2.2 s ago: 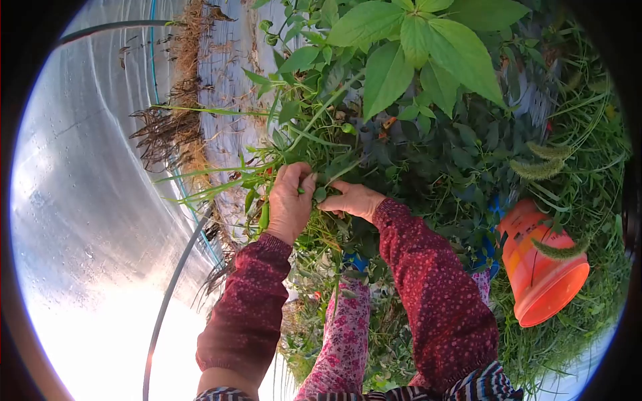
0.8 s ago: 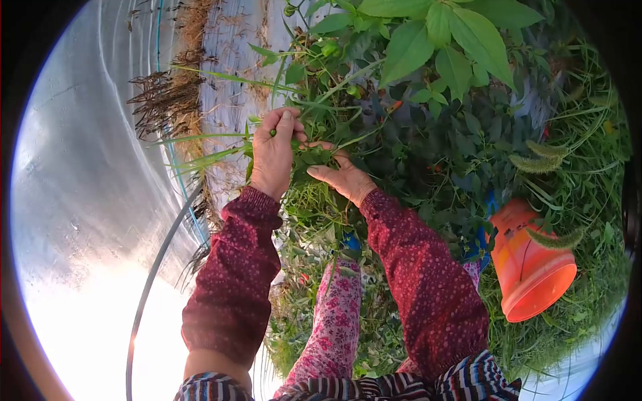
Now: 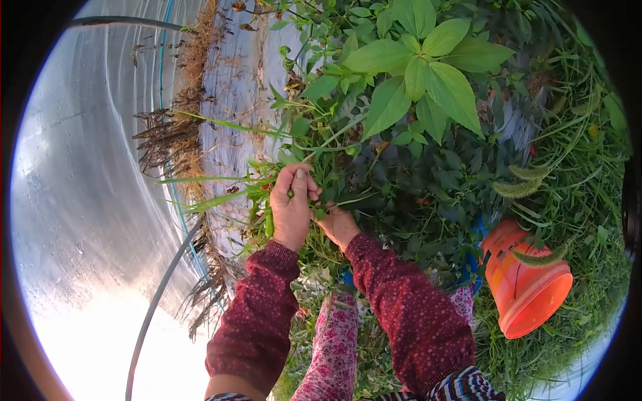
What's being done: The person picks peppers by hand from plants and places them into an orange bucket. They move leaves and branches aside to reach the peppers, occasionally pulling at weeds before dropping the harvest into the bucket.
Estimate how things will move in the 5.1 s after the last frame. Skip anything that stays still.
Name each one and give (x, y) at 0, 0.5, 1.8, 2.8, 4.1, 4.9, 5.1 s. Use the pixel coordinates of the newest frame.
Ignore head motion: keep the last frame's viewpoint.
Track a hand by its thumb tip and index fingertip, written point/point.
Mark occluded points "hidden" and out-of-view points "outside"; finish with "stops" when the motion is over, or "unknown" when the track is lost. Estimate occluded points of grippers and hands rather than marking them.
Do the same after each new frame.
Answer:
handful of small green peppers: (291, 193) (266, 144) hidden (271, 78) (448, 256) hidden hidden
left hand: (302, 171)/(311, 168) (286, 124)/(296, 120) (287, 67)/(283, 75) (280, 52)/(283, 47) (440, 258)/(440, 216) (440, 309)/(450, 283) (452, 305)/(460, 280)
right hand: (310, 210)/(310, 205) (316, 216)/(317, 209) (327, 217)/(325, 210) (325, 216)/(324, 212) (450, 258)/(440, 240) (457, 303)/(452, 300) (454, 293)/(451, 278)

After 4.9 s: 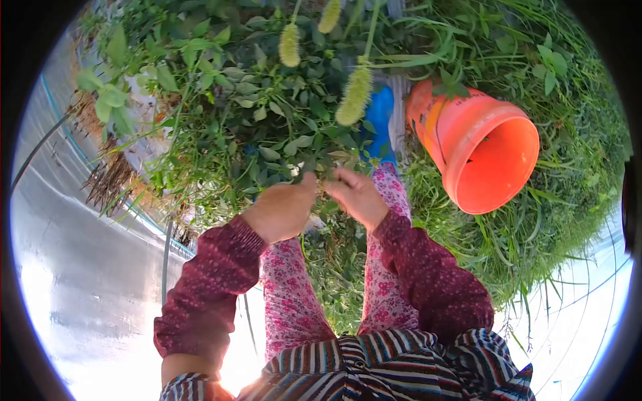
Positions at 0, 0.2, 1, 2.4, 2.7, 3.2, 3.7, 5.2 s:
green peppers: hidden hidden hidden hidden (201, 132) (201, 132) (201, 132) (241, 161)
dark-leaved pepper plant: (266, 125) (266, 125) (266, 125) (242, 120) (242, 128) (244, 124) (254, 129) (273, 115)
left hand: (300, 207)/(306, 175) (300, 199)/(307, 169) (466, 132)/(466, 117) (227, 89)/(250, 77) (242, 75)/(256, 73) (234, 103)/(240, 89) (253, 109)/(254, 97) (247, 85)/(252, 78)
right hand: (324, 194)/(324, 192) (333, 182)/(332, 167) (498, 188)/(489, 183) (341, 109)/(330, 104) (316, 112)/(308, 105) (317, 88)/(311, 85) (255, 46)/(250, 42) (242, 174)/(251, 157)

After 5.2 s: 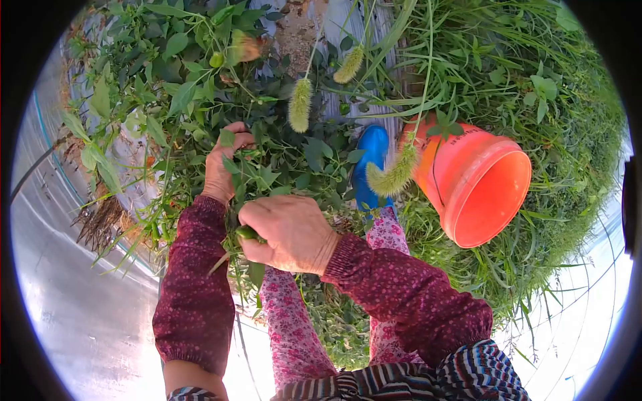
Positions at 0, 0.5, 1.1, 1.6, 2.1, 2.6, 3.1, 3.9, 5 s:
green peppers: (247, 233) (272, 236) (360, 191) hidden hidden hidden hidden (351, 178) hidden
leafy pepper sprig: hidden hidden hidden hidden hidden hidden hidden (309, 125) (244, 206)
dark-leaved pepper plant: (266, 160) (275, 166) (271, 167) (306, 157) (331, 146) (283, 143) (271, 166) (265, 178) (267, 164)
left hand: (242, 137)/(247, 128) (272, 157)/(277, 136) (238, 174)/(250, 150) (299, 134)/(300, 129) (333, 99)/(331, 92) (259, 110)/(260, 99) (257, 151)/(263, 130) (261, 145)/(273, 137) (268, 163)/(276, 131)
right hand: (247, 242)/(255, 225) (273, 239)/(272, 223) (331, 210)/(332, 206) (293, 227)/(289, 210) (298, 238)/(297, 231) (313, 213)/(306, 215) (299, 98)/(299, 107) (343, 151)/(343, 146) (277, 200)/(287, 200)

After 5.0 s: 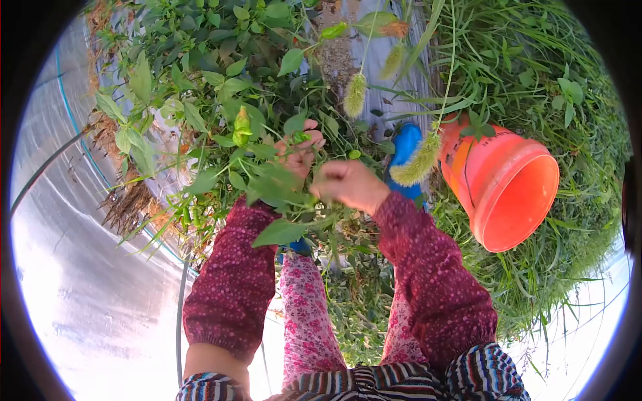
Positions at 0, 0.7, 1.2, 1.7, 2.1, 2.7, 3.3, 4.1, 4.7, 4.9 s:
green peppers: hidden hidden hidden (439, 196) (511, 199) hidden hidden hidden hidden hidden
leafy pepper sprig: (276, 195) (368, 200) (371, 196) (366, 214) hidden hidden hidden hidden hidden hidden
dark-leaved pepper plant: (301, 155) (307, 153) (307, 153) (307, 153) (307, 153) (309, 154) (318, 142) (305, 126) (294, 135) (289, 140)
left hand: (302, 155)/(310, 124) (356, 211)/(372, 180) (377, 215)/(381, 197) (340, 232)/(356, 210) (296, 139)/(301, 120) (301, 155)/(300, 138) (301, 104)/(310, 77) (265, 66)/(256, 68) (262, 104)/(252, 86) (255, 123)/(257, 109)
right hand: (310, 191)/(320, 192) (386, 171)/(379, 173) (394, 171)/(389, 174) (446, 163)/(435, 164) (524, 183)/(518, 174) (439, 172)/(442, 151) (338, 138)/(329, 117) (274, 228)/(274, 217) (283, 240)/(280, 225) (282, 245)/(277, 224)

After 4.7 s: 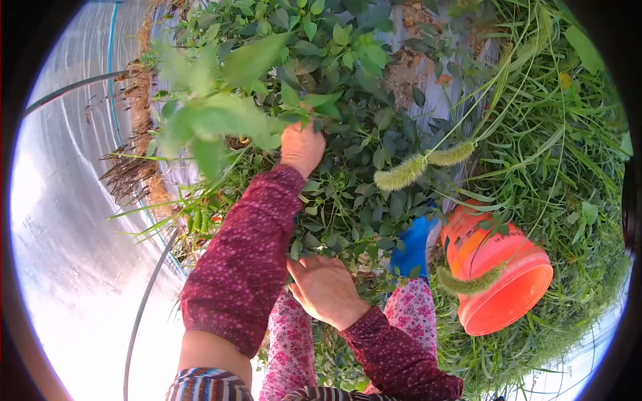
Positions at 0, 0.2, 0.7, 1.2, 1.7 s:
left hand: (315, 135)/(311, 112) (299, 151)/(306, 137) (251, 59)/(266, 46) (276, 72)/(279, 64) (271, 111)/(283, 108)
right hand: (298, 284)/(298, 269) (294, 288)/(295, 266) (291, 286)/(292, 262) (286, 282)/(288, 259) (283, 281)/(283, 259)

